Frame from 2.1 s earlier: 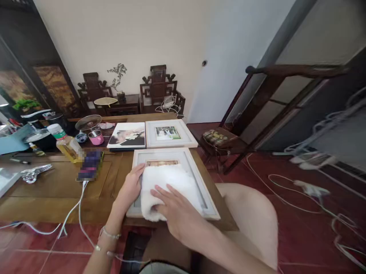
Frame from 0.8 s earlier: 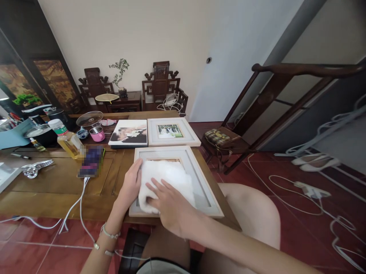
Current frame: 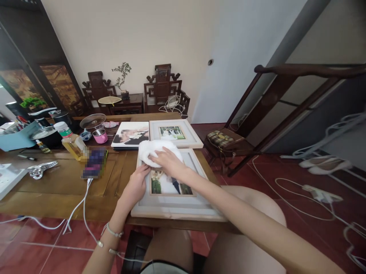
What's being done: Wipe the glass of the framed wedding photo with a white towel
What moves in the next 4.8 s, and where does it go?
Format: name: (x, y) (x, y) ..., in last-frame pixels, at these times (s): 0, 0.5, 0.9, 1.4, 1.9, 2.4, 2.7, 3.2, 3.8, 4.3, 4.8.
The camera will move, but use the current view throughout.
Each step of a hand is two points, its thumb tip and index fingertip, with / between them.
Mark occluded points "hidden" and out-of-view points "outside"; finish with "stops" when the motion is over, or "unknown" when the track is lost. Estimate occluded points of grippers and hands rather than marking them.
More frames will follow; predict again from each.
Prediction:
white towel: (160, 152) (199, 158) (222, 205) (194, 149) (221, 202) (195, 157) (221, 204) (192, 152) (200, 200) (187, 165) (186, 181)
right hand: (160, 164)/(148, 158) (208, 171)/(186, 166) (229, 231)/(195, 211) (199, 160)/(181, 153) (231, 227)/(197, 214) (195, 171)/(180, 162) (228, 236)/(195, 216) (192, 167)/(177, 156) (215, 233)/(178, 211) (190, 185)/(169, 176) (192, 203)/(165, 192)

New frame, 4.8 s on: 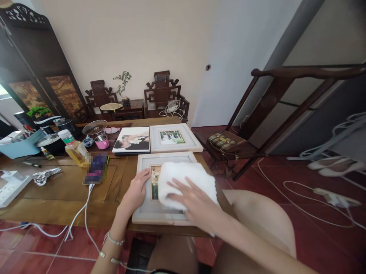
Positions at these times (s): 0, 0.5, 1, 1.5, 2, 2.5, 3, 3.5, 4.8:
white towel: (186, 186) (188, 189) (172, 197) (220, 201) (168, 178) (164, 177) (210, 201) (155, 157) (199, 162)
left hand: (142, 183)/(153, 174) (142, 183)/(153, 173) (142, 182)/(154, 174) (142, 182)/(153, 174) (144, 178)/(149, 167) (140, 173)/(140, 160) (145, 180)/(153, 173) stops
right hand: (192, 209)/(166, 197) (192, 211)/(167, 204) (172, 224)/(155, 216) (235, 234)/(201, 224) (166, 197)/(153, 190) (157, 199)/(146, 190) (215, 232)/(187, 219) (159, 167)/(145, 163) (207, 177)/(185, 165)

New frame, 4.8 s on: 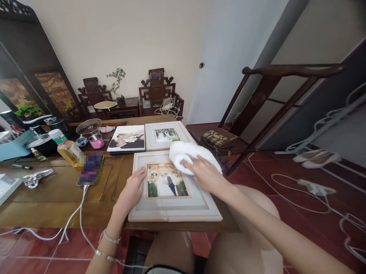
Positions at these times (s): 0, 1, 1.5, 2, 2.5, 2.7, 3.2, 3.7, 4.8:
white towel: (194, 158) (187, 159) (198, 194) (183, 158) (195, 200) (187, 213) (176, 150) (183, 205) (173, 181)
right hand: (201, 173)/(180, 162) (189, 175)/(171, 163) (207, 221)/(179, 211) (184, 174)/(167, 164) (203, 231)/(172, 220) (198, 243)/(165, 236) (181, 165)/(163, 158) (192, 234)/(162, 224) (180, 201)/(157, 192)

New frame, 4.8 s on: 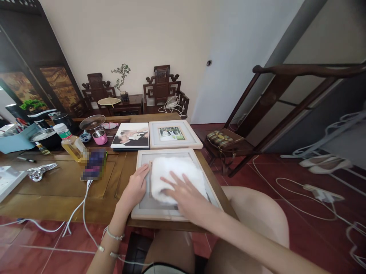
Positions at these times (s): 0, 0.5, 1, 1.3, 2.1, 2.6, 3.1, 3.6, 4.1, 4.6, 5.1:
white towel: (177, 180) (171, 199) (222, 199) (181, 196) (201, 163) (205, 166) (189, 150) (187, 152) (227, 209) (198, 156) (210, 214)
right hand: (184, 201)/(160, 191) (176, 231)/(150, 218) (233, 230)/(201, 223) (181, 224)/(161, 219) (211, 181)/(188, 177) (206, 186)/(187, 179) (194, 166)/(176, 152) (190, 163)/(176, 162) (236, 234)/(206, 229) (198, 170)/(181, 160) (216, 247)/(183, 234)

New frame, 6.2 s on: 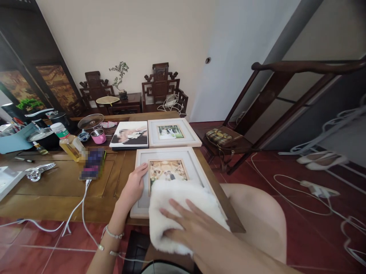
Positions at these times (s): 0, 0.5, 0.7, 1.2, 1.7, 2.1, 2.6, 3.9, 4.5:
white towel: (185, 215) (175, 154) (177, 184) (176, 168) (178, 198) (222, 194) (181, 195) (205, 158) (212, 126)
left hand: (140, 177)/(151, 167) (141, 177)/(152, 167) (141, 176)/(151, 167) (146, 171)/(151, 164) (149, 174)/(151, 164) (144, 177)/(151, 166) (140, 178)/(150, 166) stops
right hand: (200, 249)/(162, 239) (174, 171)/(157, 164) (180, 205)/(157, 200) (175, 189)/(156, 177) (177, 230)/(153, 216) (236, 228)/(200, 219) (186, 224)/(162, 219) (213, 171)/(190, 167) (216, 148)/(196, 145)

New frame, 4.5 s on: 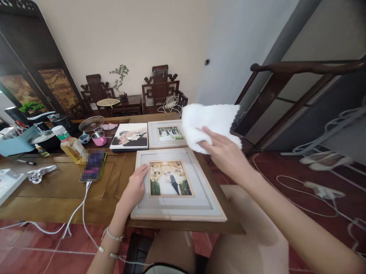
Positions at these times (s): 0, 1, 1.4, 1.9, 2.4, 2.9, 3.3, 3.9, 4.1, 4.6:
white towel: (210, 128) (194, 160) (202, 181) (193, 172) (193, 177) (188, 172) (183, 161) (178, 172) (179, 148) (179, 212)
right hand: (215, 149)/(195, 146) (197, 177)/(179, 165) (209, 202)/(184, 191) (196, 190)/(174, 176) (199, 198)/(174, 190) (192, 191)/(168, 182) (185, 180)/(166, 174) (184, 193)/(160, 183) (177, 163)/(162, 155) (190, 243)/(155, 239)

